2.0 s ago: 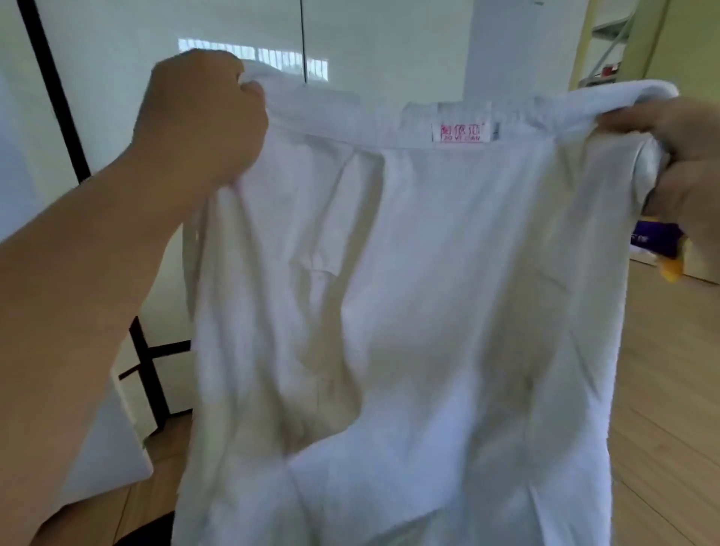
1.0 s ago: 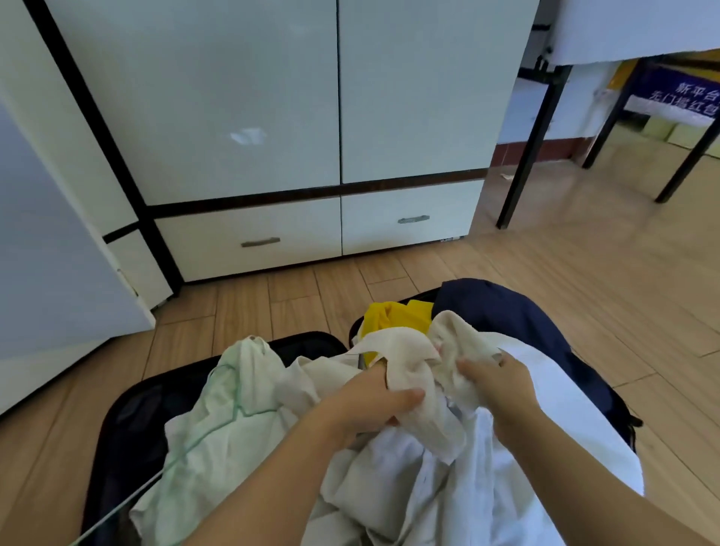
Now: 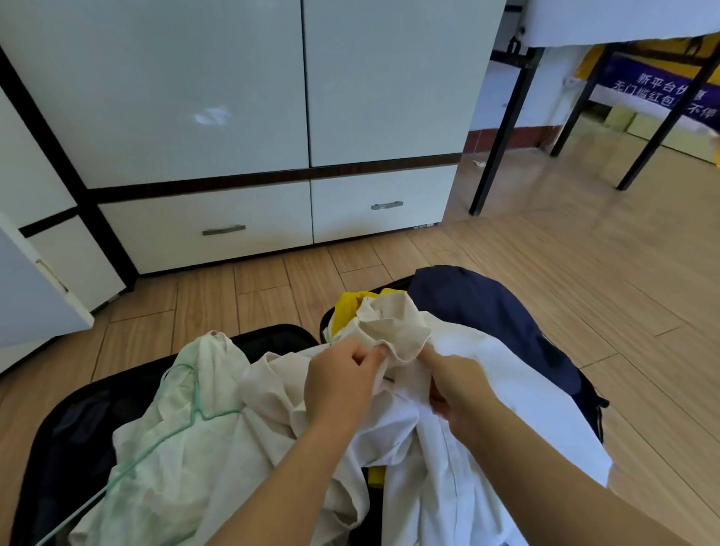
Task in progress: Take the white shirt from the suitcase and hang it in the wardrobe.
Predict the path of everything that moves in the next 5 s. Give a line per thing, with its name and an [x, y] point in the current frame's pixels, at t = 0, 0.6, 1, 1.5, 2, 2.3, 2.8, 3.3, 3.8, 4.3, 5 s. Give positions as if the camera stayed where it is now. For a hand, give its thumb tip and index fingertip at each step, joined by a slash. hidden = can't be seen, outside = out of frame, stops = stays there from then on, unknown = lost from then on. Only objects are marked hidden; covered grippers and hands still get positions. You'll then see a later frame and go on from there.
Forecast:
left hand: [381, 338]/[364, 371] [393, 347]/[391, 331] [379, 337]/[391, 333] [378, 352]/[380, 354] [379, 350]/[377, 354] [383, 342]/[390, 343] [387, 352]/[391, 350] [398, 357]/[397, 358] [376, 342]/[383, 352] [387, 353]/[383, 358] [384, 335]/[380, 347]
right hand: [408, 340]/[414, 371] [393, 357]/[390, 343] [411, 322]/[405, 301] [383, 375]/[393, 347] [390, 347]/[396, 353] [392, 341]/[391, 349] [397, 345]/[394, 353] [402, 354]/[397, 359] [378, 396]/[389, 388] [387, 358]/[381, 356] [392, 342]/[391, 335]

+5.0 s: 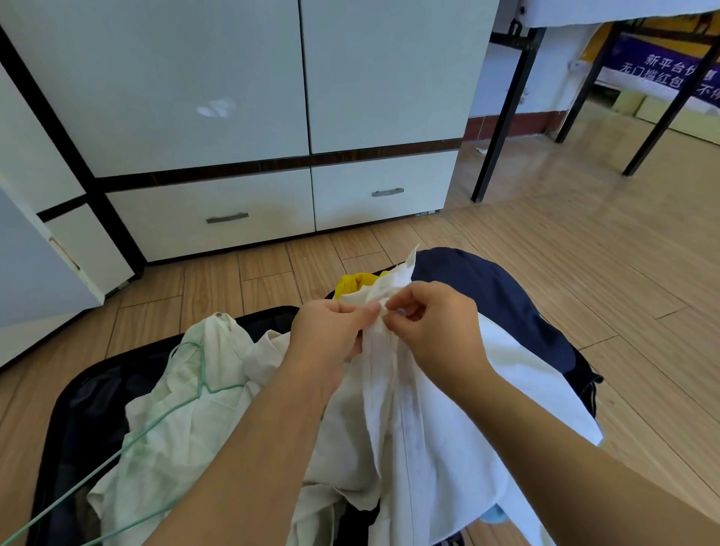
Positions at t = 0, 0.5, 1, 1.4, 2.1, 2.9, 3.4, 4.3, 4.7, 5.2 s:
left hand: [378, 308]/[375, 319] [383, 314]/[386, 317] [381, 326]/[389, 322] [389, 329]/[389, 326] [385, 322]/[387, 334] [383, 308]/[387, 314] [389, 319]/[392, 331] [383, 327]/[393, 323] [406, 334]/[401, 330] [393, 330]/[395, 341]
right hand: [386, 314]/[385, 307] [394, 323]/[394, 314] [394, 321]/[403, 312] [392, 330]/[399, 318] [401, 330]/[403, 325] [380, 342]/[386, 338] [391, 325]/[392, 324] [394, 330]/[393, 325] [384, 328]/[396, 335] [400, 328]/[397, 318]

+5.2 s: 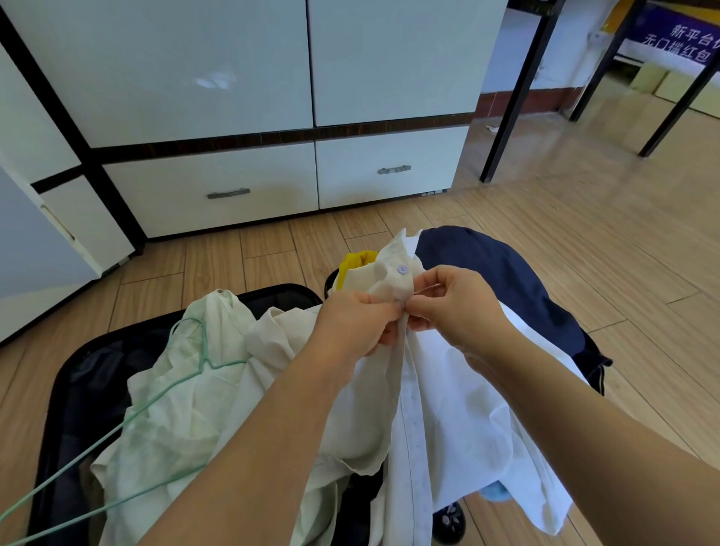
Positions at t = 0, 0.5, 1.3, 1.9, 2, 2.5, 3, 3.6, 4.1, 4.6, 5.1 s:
white button-up shirt: [414, 381] [414, 379] [414, 379] [412, 375] [411, 376] [413, 378] [413, 378] [411, 375] [414, 374] [416, 373] [419, 359]
left hand: [400, 307]/[402, 319] [396, 321]/[403, 311] [394, 317]/[399, 312] [380, 280]/[386, 284] [379, 280]/[386, 286] [386, 298]/[388, 301] [388, 298]/[393, 297] [390, 303]/[391, 302] [407, 303]/[405, 299] [400, 295]/[400, 302] [396, 257]/[405, 262]
right hand: [407, 306]/[404, 295] [391, 332]/[391, 327] [393, 313]/[401, 301] [406, 307]/[400, 312] [405, 303]/[401, 308] [395, 311]/[400, 309] [397, 306]/[406, 304] [392, 298]/[405, 294] [413, 302]/[430, 281] [408, 287]/[430, 270] [407, 281]/[398, 272]

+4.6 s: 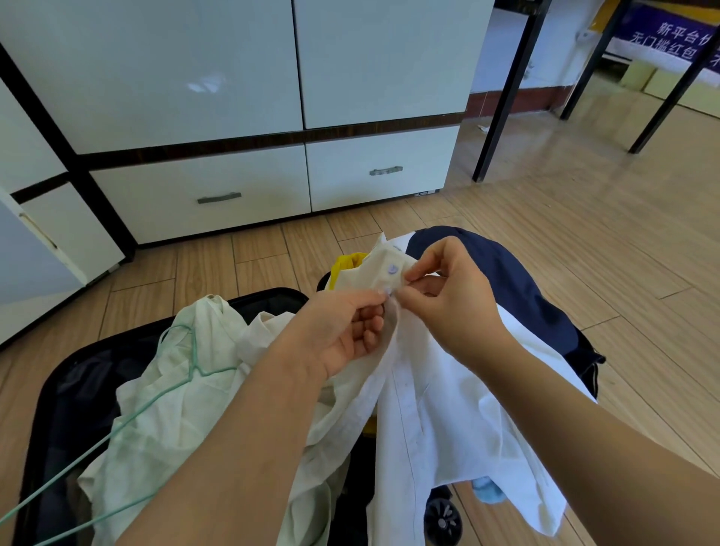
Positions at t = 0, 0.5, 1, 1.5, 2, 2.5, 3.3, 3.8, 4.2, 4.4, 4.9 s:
white button-up shirt: [406, 376] [409, 362] [405, 364] [402, 367] [402, 368] [402, 369] [403, 368] [401, 372] [410, 333] [415, 332] [416, 343]
left hand: [389, 297]/[389, 304] [384, 259]/[393, 264] [392, 292]/[394, 289] [384, 291]/[384, 295] [390, 292]/[385, 291] [387, 302]/[384, 300] [387, 294]/[385, 304] [387, 291]/[392, 296] [391, 247]/[398, 266] [364, 279]/[370, 292] [396, 291]/[373, 295]
right hand: [397, 289]/[418, 271] [396, 283]/[386, 274] [391, 299]/[394, 301] [392, 293]/[392, 301] [387, 297]/[381, 304] [389, 303]/[381, 308] [389, 295]/[401, 279] [413, 249]/[389, 325] [388, 196]/[402, 220] [403, 240]/[402, 250] [375, 309]/[389, 306]

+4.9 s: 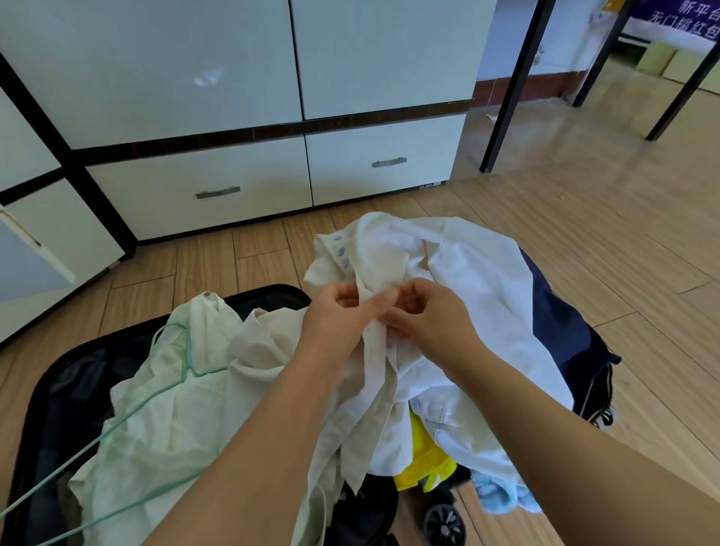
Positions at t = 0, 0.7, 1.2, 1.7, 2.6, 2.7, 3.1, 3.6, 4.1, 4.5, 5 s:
white button-up shirt: [416, 343] [403, 346] [404, 346] [401, 346] [402, 346] [401, 346] [400, 345] [400, 345] [397, 345] stops
left hand: [395, 289]/[372, 293] [366, 291]/[367, 297] [361, 289]/[366, 284] [372, 299]/[371, 301] [371, 294]/[374, 300] [372, 292]/[374, 295] [372, 295]/[376, 304] [336, 290]/[336, 295] [327, 297]/[330, 294] [326, 289]/[328, 290] [358, 317]/[355, 314]
right hand: [373, 307]/[388, 304] [376, 292]/[370, 285] [380, 288]/[379, 283] [372, 301]/[370, 297] [385, 296]/[392, 285] [385, 295]/[391, 288] [384, 284]/[387, 283] [350, 317]/[352, 312] [355, 306]/[354, 298] [333, 319]/[357, 316] [362, 318]/[363, 317]

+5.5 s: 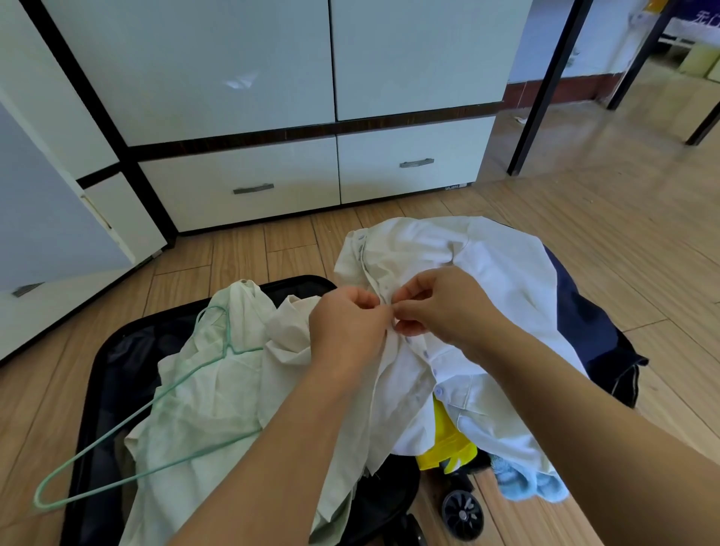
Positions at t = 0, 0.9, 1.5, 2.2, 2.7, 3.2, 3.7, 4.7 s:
left hand: [383, 313]/[386, 313] [381, 308]/[385, 290] [381, 286]/[376, 277] [379, 287]/[365, 277] [377, 282]/[358, 279] [377, 285]/[356, 274] [382, 284]/[368, 277] [381, 298]/[377, 284]
right hand: [396, 311]/[395, 310] [394, 298]/[394, 291] [392, 284]/[377, 282] [387, 285]/[398, 280] [383, 281]/[398, 278] [391, 286]/[404, 280] [383, 282]/[400, 273] [393, 288]/[400, 277]

